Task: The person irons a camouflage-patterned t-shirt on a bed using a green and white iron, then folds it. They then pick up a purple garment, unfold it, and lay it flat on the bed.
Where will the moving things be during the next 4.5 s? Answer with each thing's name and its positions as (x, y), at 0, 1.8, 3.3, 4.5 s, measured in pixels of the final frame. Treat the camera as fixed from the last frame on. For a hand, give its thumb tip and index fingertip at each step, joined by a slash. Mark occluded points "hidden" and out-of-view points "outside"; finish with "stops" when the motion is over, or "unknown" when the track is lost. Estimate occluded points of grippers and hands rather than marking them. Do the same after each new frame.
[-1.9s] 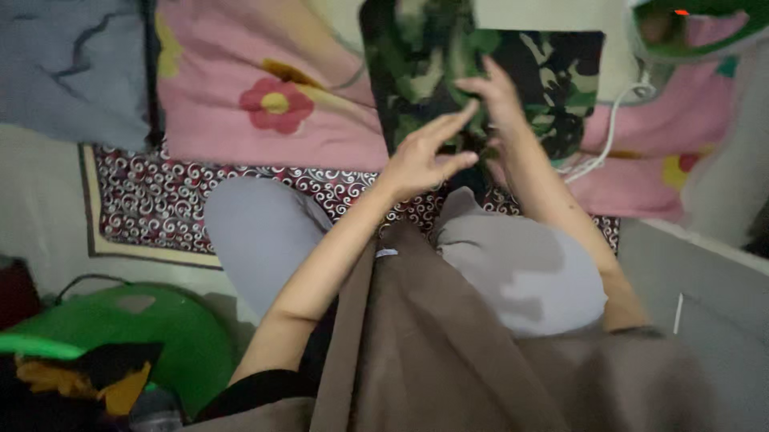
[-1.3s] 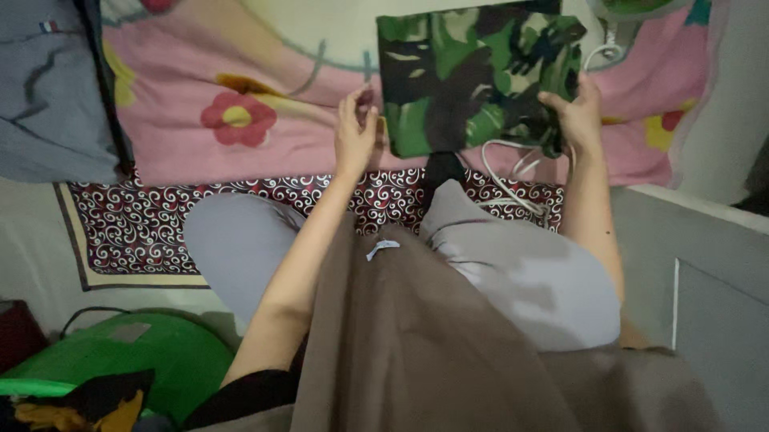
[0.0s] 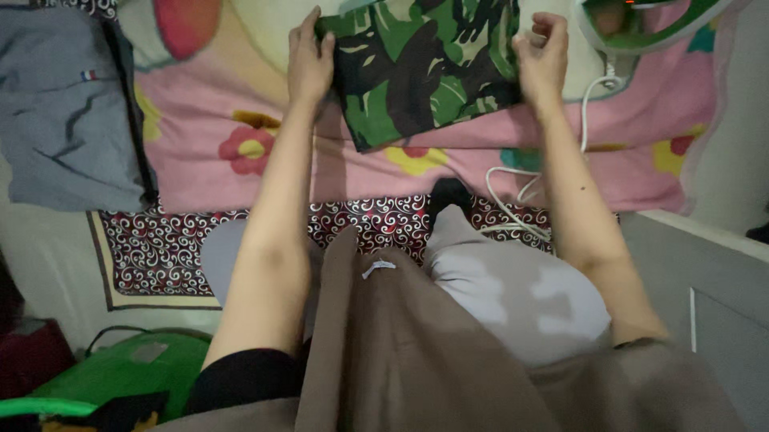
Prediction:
camouflage t-shirt: (423, 70) (428, 55) stops
green and white iron: (649, 22) hidden (383, 121) (334, 49)
left hand: (327, 42)/(314, 16) (365, 140)/(350, 131) (320, 152)/(314, 143) (355, 142)/(357, 144)

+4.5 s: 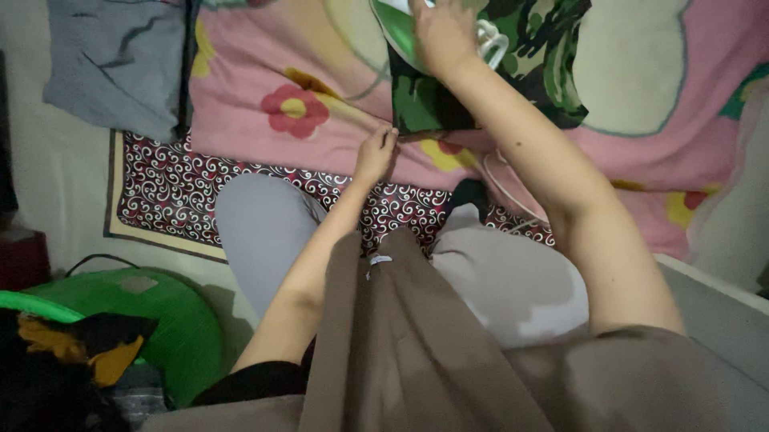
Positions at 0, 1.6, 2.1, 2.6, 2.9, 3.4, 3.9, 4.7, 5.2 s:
camouflage t-shirt: (499, 62) (499, 62) (499, 62) (499, 62) (499, 62) (499, 62) (499, 62) (460, 46) (379, 72)
green and white iron: (421, 31) hidden (605, 107) (556, 116) (617, 112) (669, 43) (699, 51) (661, 65) (661, 65)
left hand: (393, 131)/(392, 133) (456, 114)/(420, 54) (452, 116)/(422, 55) (437, 103)/(424, 56) (438, 104)/(425, 53) (433, 104)/(420, 53) (431, 103)/(419, 51) (389, 71)/(368, 44) (318, 89)/(310, 76)

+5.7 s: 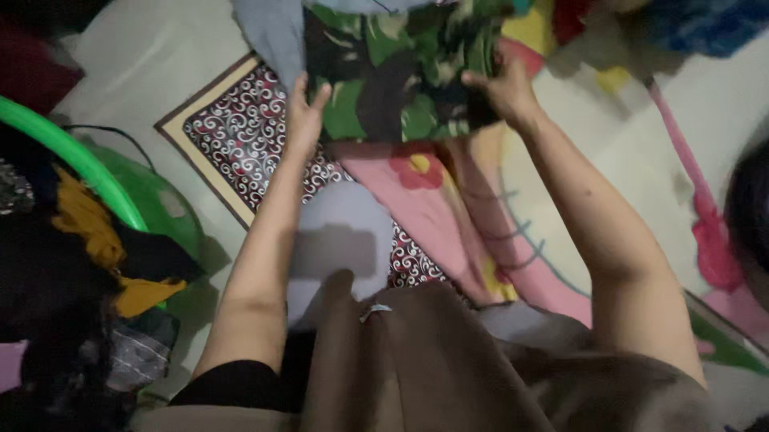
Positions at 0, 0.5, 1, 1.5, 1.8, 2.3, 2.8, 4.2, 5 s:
camouflage t-shirt: (402, 72) (315, 10) (401, 112) stops
purple garment: (10, 366) (10, 366) (10, 366) (10, 366) (10, 366) (10, 366) outside (356, 178) (492, 180)
left hand: (329, 87)/(307, 73) (318, 97)/(288, 57) (319, 135)/(290, 93) (314, 198)/(284, 158) (274, 274)/(251, 245) outside outside (397, 185)/(353, 118) (549, 207)/(551, 194)
right hand: (465, 79)/(472, 46) (396, 44)/(388, 7) (354, 123)/(347, 80) (305, 148)/(280, 134) (264, 212)/(224, 208) (157, 339)/(110, 281) (104, 374)/(50, 309) (571, 222)/(572, 176) (560, 221)/(557, 197)

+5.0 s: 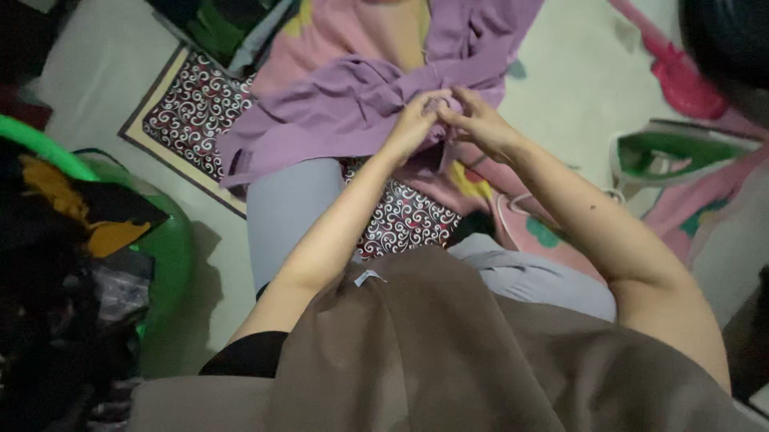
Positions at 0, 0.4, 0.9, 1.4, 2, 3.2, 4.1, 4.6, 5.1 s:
purple garment: (390, 96) (406, 93) (459, 112) (472, 116) (442, 117) (452, 124) (471, 110) (470, 137) (431, 108)
left hand: (440, 102)/(445, 92) (451, 127)/(455, 105) (466, 79)/(479, 75) (472, 121)/(464, 109) (388, 82)/(383, 74) (428, 116)/(425, 114) (467, 93)/(453, 65) (471, 117)/(454, 115) (372, 77)/(368, 66)
right hand: (449, 109)/(450, 93) (472, 115)/(465, 79) (503, 122)/(487, 109) (526, 105)/(511, 104) (526, 107)/(529, 108) (500, 133)/(505, 125) (515, 95)/(512, 93) (534, 85)/(547, 81) (544, 118)/(549, 117)

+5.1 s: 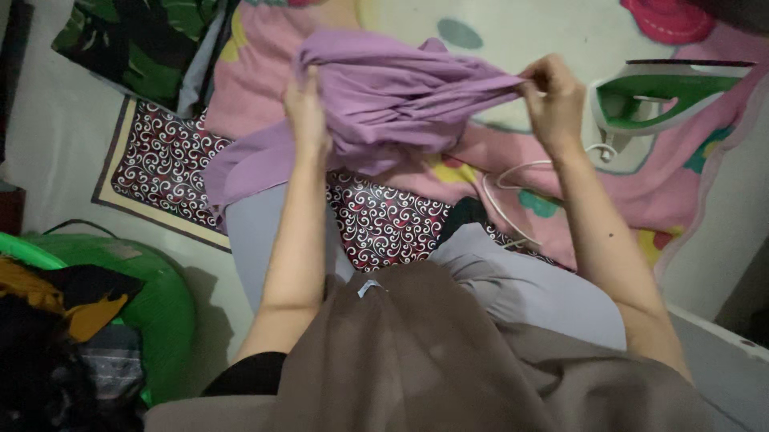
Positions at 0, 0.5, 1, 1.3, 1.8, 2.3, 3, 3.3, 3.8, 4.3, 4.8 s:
purple garment: (384, 102) (392, 110) (398, 107) (387, 102) (402, 111) (426, 129) (401, 118) (388, 115) (414, 113) (404, 106) (425, 102)
left hand: (324, 69)/(319, 56) (417, 118)/(421, 103) (403, 92)/(399, 84) (323, 50)/(331, 46) (401, 73)/(407, 70) (447, 119)/(444, 98) (400, 56)/(389, 46) (459, 119)/(445, 89) (381, 127)/(358, 112) (376, 147)/(353, 130) (370, 128)/(355, 117)
right hand: (520, 80)/(525, 78) (481, 102)/(486, 90) (473, 102)/(480, 100) (542, 67)/(547, 70) (463, 101)/(454, 72) (503, 62)/(490, 56) (461, 98)/(465, 91) (513, 61)/(509, 62) (554, 42)/(567, 23) (524, 78)/(521, 65) (466, 104)/(473, 68)

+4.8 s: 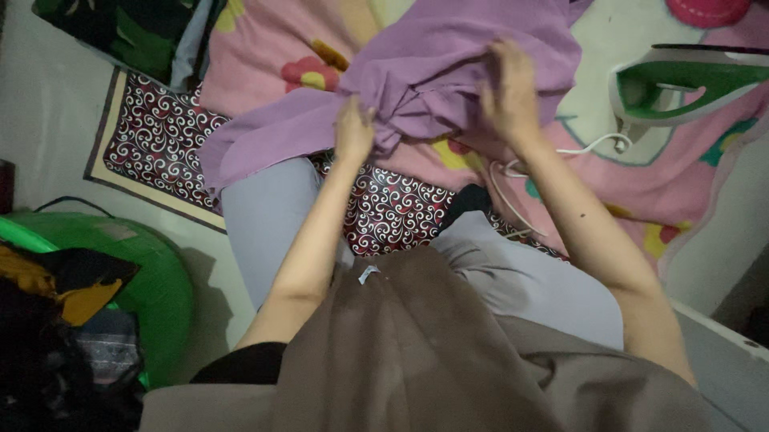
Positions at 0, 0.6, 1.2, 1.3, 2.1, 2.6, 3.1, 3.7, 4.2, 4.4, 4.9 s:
purple garment: (439, 78) (445, 69) (479, 72) (480, 74) (465, 89) (456, 93) (465, 90) (479, 79) (463, 92) (456, 86) (466, 92)
left hand: (379, 106)/(364, 92) (402, 94)/(382, 44) (415, 77)/(418, 60) (411, 64)/(416, 43) (453, 120)/(438, 79) (400, 67)/(410, 54) (423, 79)/(397, 42) (385, 80)/(403, 54) (408, 77)/(418, 58) (369, 56)/(368, 24) (447, 99)/(443, 82)
right hand: (483, 82)/(494, 43) (533, 30)/(530, 22) outside outside (529, 36)/(534, 35) (501, 72)/(505, 48) (505, 53)/(493, 58) (584, 21)/(593, 2) (483, 94)/(465, 54) (503, 66)/(492, 32) (519, 53)/(509, 28)

